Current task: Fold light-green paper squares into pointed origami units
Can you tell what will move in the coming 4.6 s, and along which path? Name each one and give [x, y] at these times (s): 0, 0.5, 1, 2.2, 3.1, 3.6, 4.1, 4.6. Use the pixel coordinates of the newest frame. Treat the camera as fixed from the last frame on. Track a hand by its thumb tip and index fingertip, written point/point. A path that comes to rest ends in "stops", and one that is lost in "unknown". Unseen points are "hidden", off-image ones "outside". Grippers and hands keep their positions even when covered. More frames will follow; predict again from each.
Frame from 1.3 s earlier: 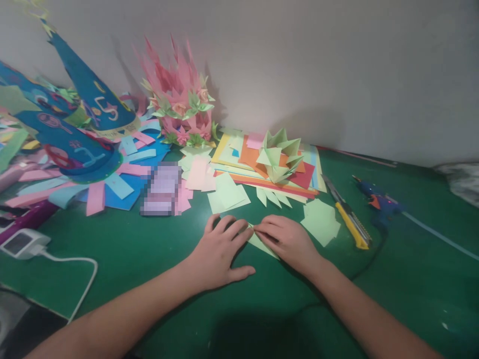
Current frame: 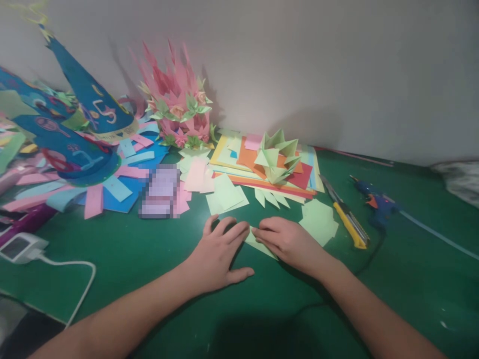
folded light-green origami paper: [257, 240] [257, 241] [258, 240] [252, 234] [252, 230] stops
left hand: [256, 273]/[252, 233] [256, 272]/[252, 234] [256, 272]/[254, 233] [255, 273]/[251, 234] [244, 238]/[247, 241] [248, 236]/[250, 239] [244, 231]/[248, 237] [247, 231]/[247, 236]
right hand: [259, 235]/[256, 237] [260, 236]/[255, 238] [265, 238]/[259, 240] [258, 251]/[253, 242] [260, 245]/[257, 246] [260, 246]/[249, 245] stops

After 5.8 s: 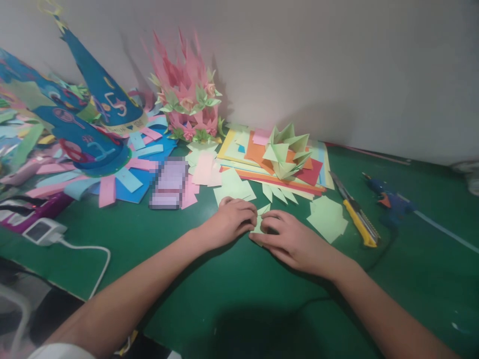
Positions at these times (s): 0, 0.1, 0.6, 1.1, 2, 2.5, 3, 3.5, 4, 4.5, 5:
left hand: [254, 225]/[253, 228] [254, 225]/[254, 228] [255, 231]/[253, 229] [253, 234]/[255, 229] [254, 233]/[255, 229] [253, 233]/[256, 233] [258, 238]/[252, 233] [255, 231]/[253, 232] stops
right hand: [266, 243]/[251, 239] [266, 243]/[250, 240] [268, 246]/[255, 241] [264, 237]/[262, 240] [259, 227]/[263, 233] [268, 233]/[268, 234] [267, 234]/[269, 235] [268, 228]/[268, 236] [272, 229]/[267, 232] [268, 232]/[263, 235] [264, 227]/[262, 232]

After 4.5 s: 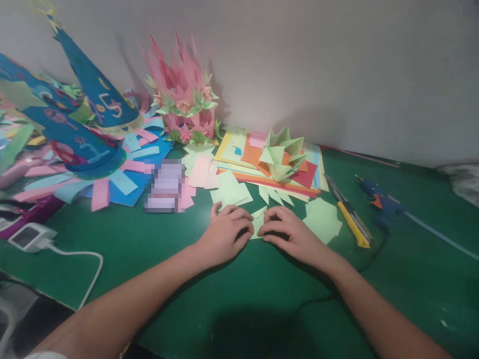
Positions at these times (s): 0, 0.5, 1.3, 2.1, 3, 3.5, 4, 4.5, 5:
left hand: [250, 231]/[253, 235] [251, 233]/[254, 232] [250, 230]/[254, 228] [251, 232]/[251, 233] [250, 235]/[249, 241] [250, 235]/[249, 242] [250, 239]/[252, 243] [251, 235]/[249, 239] [242, 238]/[242, 236]
right hand: [264, 234]/[260, 237] [261, 230]/[259, 234] [257, 225]/[257, 229] [255, 223]/[258, 229] [257, 222]/[260, 228] [258, 222]/[261, 229] [259, 221]/[259, 226] [265, 221]/[249, 215] [259, 227]/[252, 223]

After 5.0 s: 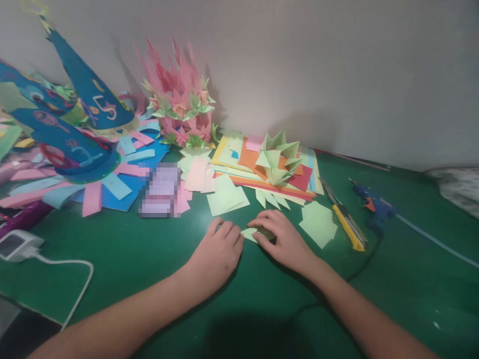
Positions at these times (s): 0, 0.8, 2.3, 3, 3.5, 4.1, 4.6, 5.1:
left hand: [238, 243]/[239, 241] [242, 245]/[247, 241] [242, 245]/[248, 239] [240, 242]/[245, 238] [240, 243]/[247, 238] [239, 244]/[249, 236] [239, 244]/[245, 240] [240, 241]/[245, 238]
right hand: [256, 232]/[249, 228] [256, 229]/[255, 234] [257, 237]/[251, 239] [256, 241]/[252, 240] [258, 236]/[252, 235] [259, 238]/[256, 239] stops

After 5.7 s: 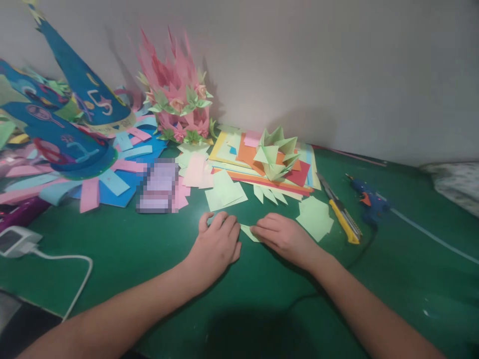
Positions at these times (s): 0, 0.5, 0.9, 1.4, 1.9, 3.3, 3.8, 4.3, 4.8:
folded light-green origami paper: [250, 233] [249, 233] [248, 234] [249, 234] [251, 233] [256, 226] stops
left hand: [237, 237]/[238, 231] [238, 237]/[238, 231] [238, 238]/[238, 232] [238, 235]/[236, 231] [238, 235]/[236, 231] [253, 242]/[252, 237] [250, 232]/[248, 235] stops
right hand: [257, 234]/[254, 236] [256, 233]/[244, 227] [256, 235]/[244, 227] [258, 233]/[245, 227] [266, 234]/[255, 232] [260, 235]/[254, 236] [257, 228]/[256, 233] [260, 233]/[253, 234] [260, 235]/[253, 236]

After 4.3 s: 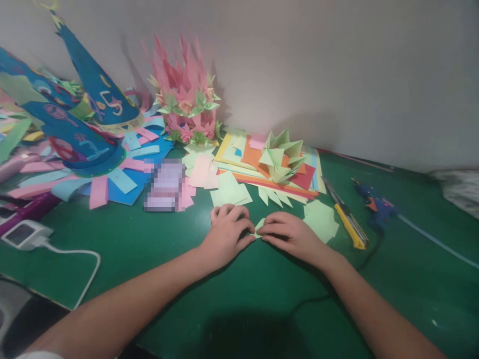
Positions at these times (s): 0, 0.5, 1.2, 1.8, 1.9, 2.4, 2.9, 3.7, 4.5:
left hand: [254, 236]/[252, 234] [255, 237]/[253, 234] [256, 234]/[252, 238] [254, 245]/[250, 245] [254, 245]/[251, 244] [253, 243]/[251, 240] [258, 235]/[251, 238] [255, 232]/[252, 233] [251, 232]/[253, 234]
right hand: [264, 235]/[257, 236] [265, 237]/[258, 238] [265, 237]/[259, 238] [267, 243]/[260, 240] [268, 243]/[261, 241] [274, 242]/[270, 249] [266, 236]/[261, 238] [264, 229]/[263, 233] [262, 225]/[258, 225]

